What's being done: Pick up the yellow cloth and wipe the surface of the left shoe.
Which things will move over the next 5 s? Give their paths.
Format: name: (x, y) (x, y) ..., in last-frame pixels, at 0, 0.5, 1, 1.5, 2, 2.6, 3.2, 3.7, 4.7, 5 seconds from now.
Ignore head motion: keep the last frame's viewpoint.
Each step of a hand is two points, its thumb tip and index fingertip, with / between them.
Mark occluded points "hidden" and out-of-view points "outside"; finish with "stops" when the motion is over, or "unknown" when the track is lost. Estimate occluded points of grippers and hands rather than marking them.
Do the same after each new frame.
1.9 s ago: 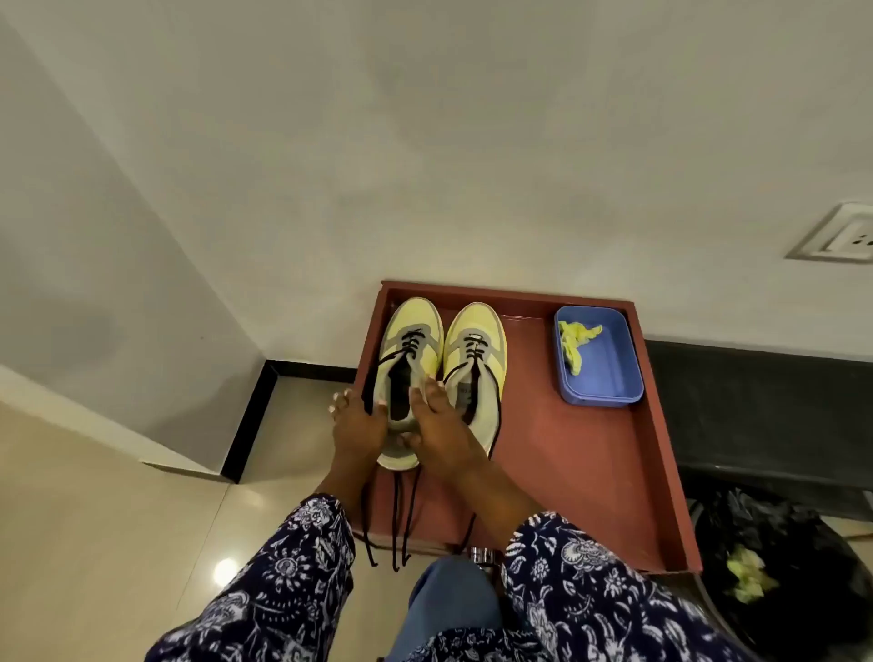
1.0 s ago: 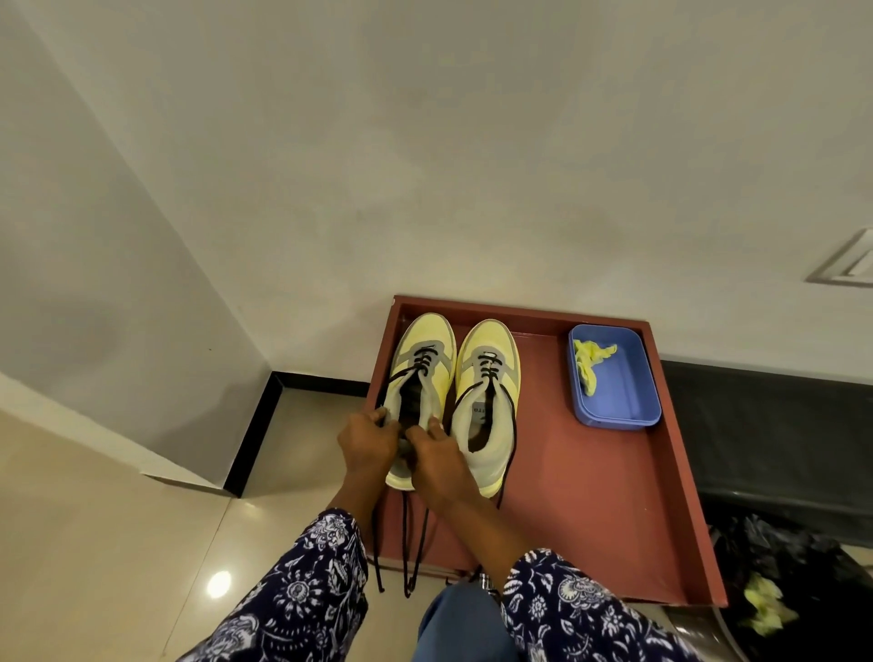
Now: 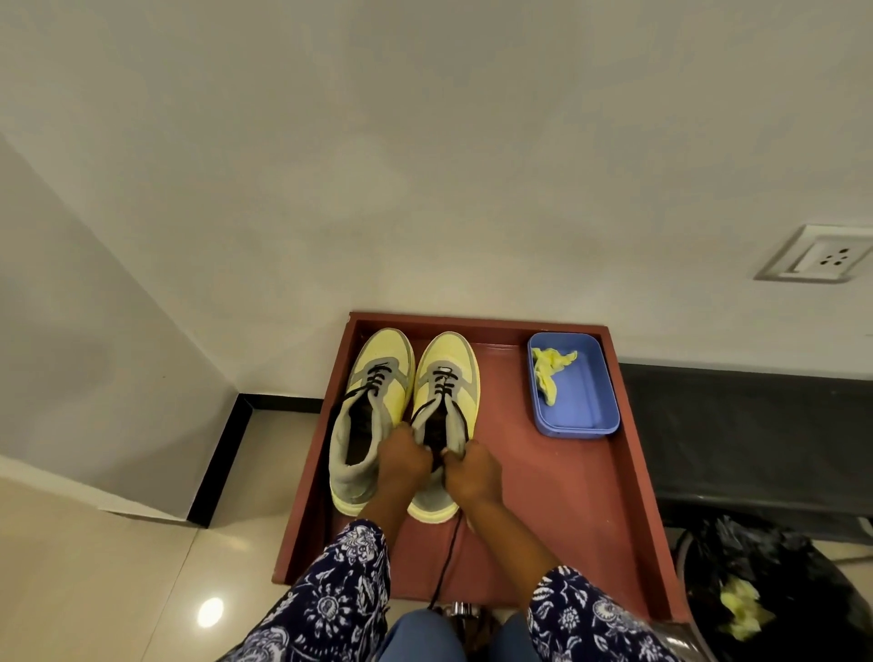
yellow and grey sneaker: (368, 415) (368, 415) (368, 415) (368, 415) (368, 415) (371, 414) (375, 413) (395, 430) (403, 437) (403, 437)
yellow and grey sneaker: (442, 418) (478, 425) (500, 422) stops
left hand: (421, 444)/(411, 440) (449, 449)/(453, 453) (480, 442)/(474, 443) (474, 444)/(473, 440) (488, 438)/(470, 428) (373, 424)/(356, 401) (343, 449)/(349, 463) (380, 479)/(384, 494) (448, 417)/(444, 391) (518, 392)/(521, 366)
right hand: (451, 449)/(457, 456) (499, 454)/(501, 459) (527, 450)/(527, 456) (530, 450)/(528, 456) (525, 449)/(528, 451) (460, 419)/(483, 409) (365, 458)/(379, 448) (407, 488)/(416, 476) (475, 426)/(470, 413) (541, 401)/(530, 402)

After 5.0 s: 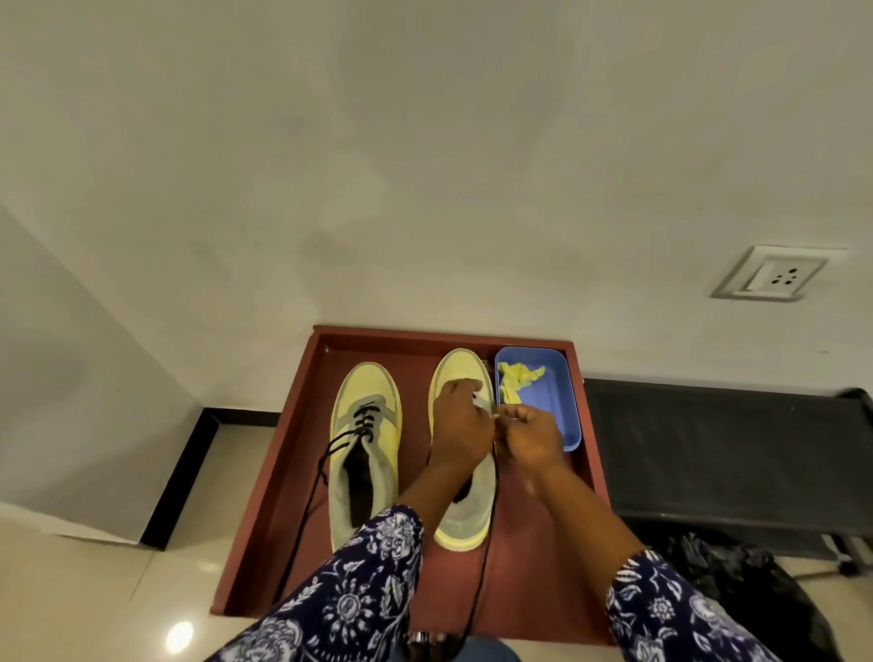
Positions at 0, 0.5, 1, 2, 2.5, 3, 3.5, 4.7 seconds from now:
crumpled yellow cloth: (510, 394) (510, 394) (512, 385) (485, 363) (415, 361) (379, 423) (376, 466) (387, 520)
left hand: (474, 409)/(479, 382) (511, 404)/(510, 381) (511, 403)/(512, 388) (471, 370)/(488, 376) (408, 371)/(404, 363) (363, 423)/(372, 424) (351, 441)/(372, 467) (347, 506)/(333, 458)
right hand: (501, 418)/(489, 419) (522, 405)/(530, 394) (523, 397)/(514, 400) (492, 380)/(487, 383) (424, 384)/(416, 390) (385, 440)/(391, 415) (367, 485)/(377, 455) (379, 529)/(391, 506)

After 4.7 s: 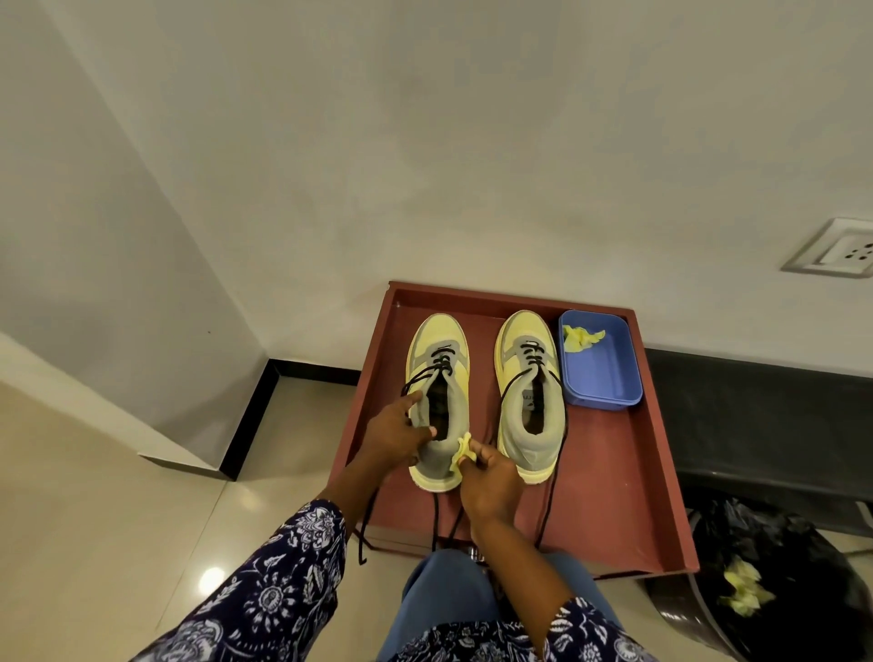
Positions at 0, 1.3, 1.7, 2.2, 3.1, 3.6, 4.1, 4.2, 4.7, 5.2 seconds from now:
crumpled yellow cloth: (464, 452) (467, 448) (447, 465) (450, 461) (459, 457) (444, 485) (463, 425) (459, 411) (450, 447) (449, 432)
left hand: (436, 432)/(419, 393) (430, 435)/(423, 398) (426, 435)/(423, 400) (427, 435)/(425, 399) (420, 435)/(422, 401) (417, 439)/(418, 402) (406, 435)/(417, 402) (403, 434)/(414, 402) (403, 431)/(413, 401) (397, 426)/(402, 399)
right hand: (463, 454)/(470, 438) (464, 457)/(465, 442) (443, 472)/(447, 465) (450, 467)/(453, 460) (463, 456)/(465, 440) (448, 488)/(451, 473) (466, 433)/(464, 415) (465, 421)/(461, 401) (452, 449)/(453, 430) (454, 445)/(451, 422)

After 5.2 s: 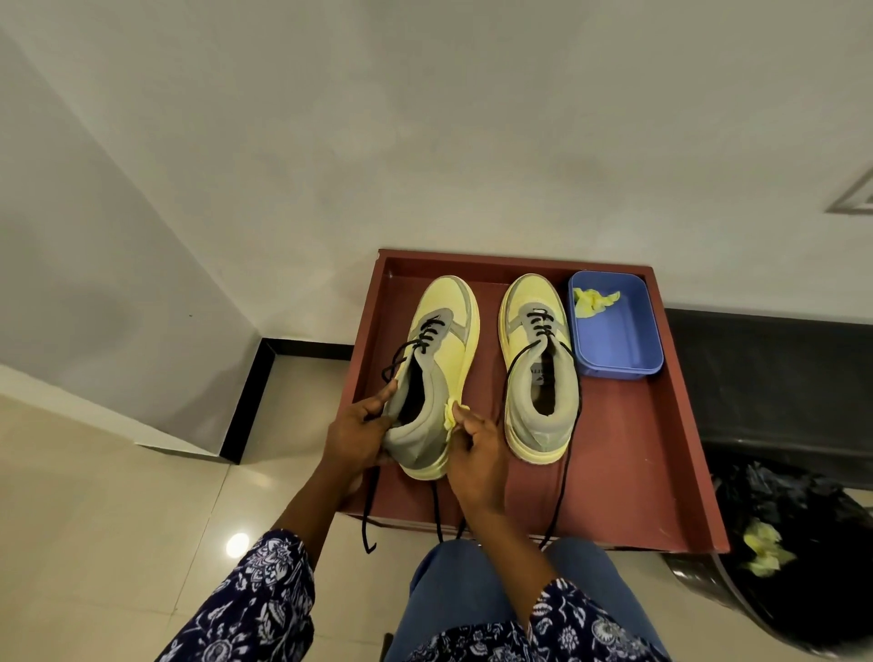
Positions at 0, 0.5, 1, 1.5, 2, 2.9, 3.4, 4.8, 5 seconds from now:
crumpled yellow cloth: (452, 415) (455, 394) (447, 406) (428, 406) (409, 453) (438, 373) (432, 428) (440, 372) (447, 339)
left hand: (394, 412)/(398, 382) (378, 419)/(392, 392) (375, 419)/(386, 393) (378, 417)/(389, 394) (377, 418)/(388, 393) (387, 415)/(391, 392) (372, 418)/(384, 394) stops
right hand: (458, 428)/(453, 404) (463, 396)/(461, 377) (449, 420)/(448, 397) (427, 407)/(424, 392) (411, 454)/(409, 438) (449, 382)/(442, 361) (437, 438)/(432, 418) (448, 388)/(441, 367) (456, 353)/(447, 334)

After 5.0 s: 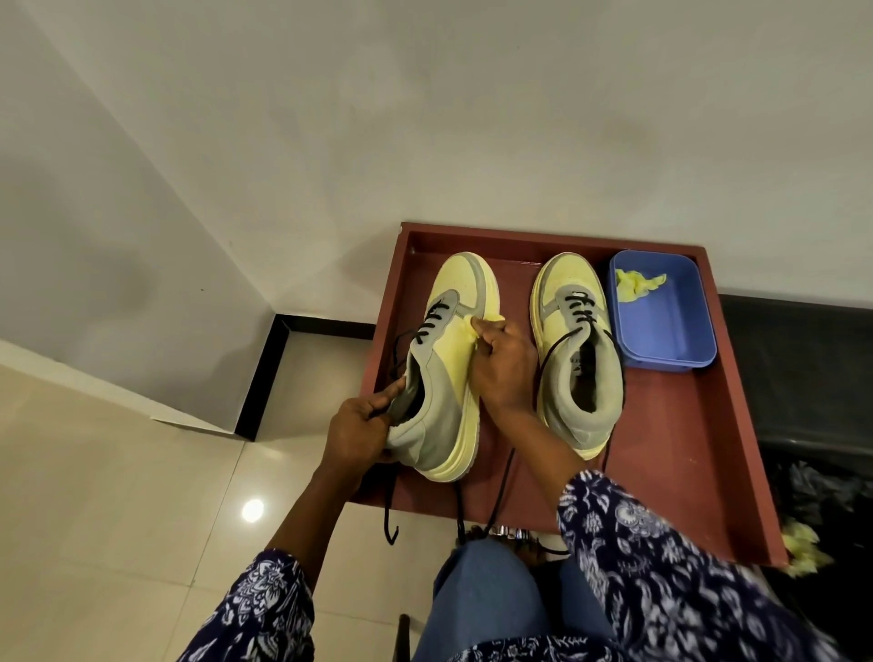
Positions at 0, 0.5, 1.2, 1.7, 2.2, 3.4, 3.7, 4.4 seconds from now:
yellow and grey sneaker: (442, 362) (444, 362) (442, 388) (453, 406) (449, 405) stops
crumpled yellow cloth: (477, 324) (487, 292) (470, 390) (479, 424) (474, 383) (485, 366) (485, 322) (484, 341)
left hand: (394, 405)/(404, 380) (399, 407)/(411, 380) (393, 434)/(400, 404) (415, 435)/(412, 400) (443, 396)/(452, 388) (435, 399)/(456, 387) stops
right hand: (487, 339)/(477, 318) (495, 307)/(488, 288) (479, 402)/(475, 382) (484, 434)/(471, 418) (477, 397)/(478, 376) (489, 376)/(482, 364) (495, 329)/(480, 322) (486, 351)/(478, 342)

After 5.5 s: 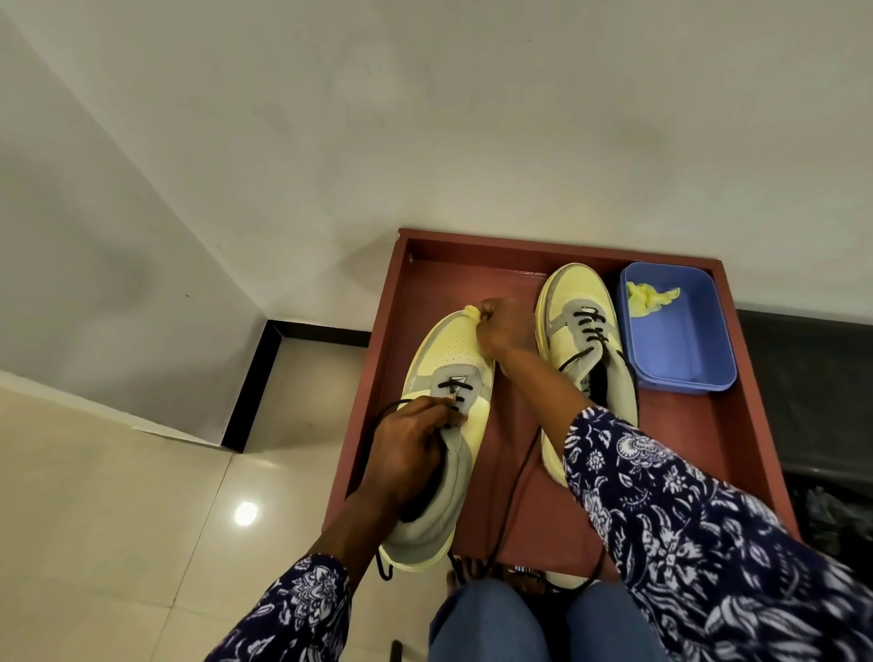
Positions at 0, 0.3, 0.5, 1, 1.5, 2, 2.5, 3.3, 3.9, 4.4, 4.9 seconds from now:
crumpled yellow cloth: (472, 313) (461, 318) (450, 303) (434, 314) (474, 320) (490, 361) (490, 415) (491, 388) (476, 459) (486, 383) (484, 396)
left hand: (434, 426)/(459, 416) (432, 425)/(460, 413) (434, 422)/(459, 412) (439, 414)/(459, 407) (433, 416)/(459, 409) (431, 419)/(457, 410) (426, 421)/(452, 407) (429, 406)/(455, 394) (428, 400)/(452, 384) stops
right hand: (485, 321)/(470, 328) (480, 324)/(463, 301) (461, 330)/(439, 312) (453, 331)/(430, 320) (496, 334)/(480, 305) (494, 380)/(491, 344) (494, 430)/(493, 396) (499, 404)/(489, 380) (476, 475)/(471, 452) (498, 394)/(487, 371) (495, 415)/(488, 395)

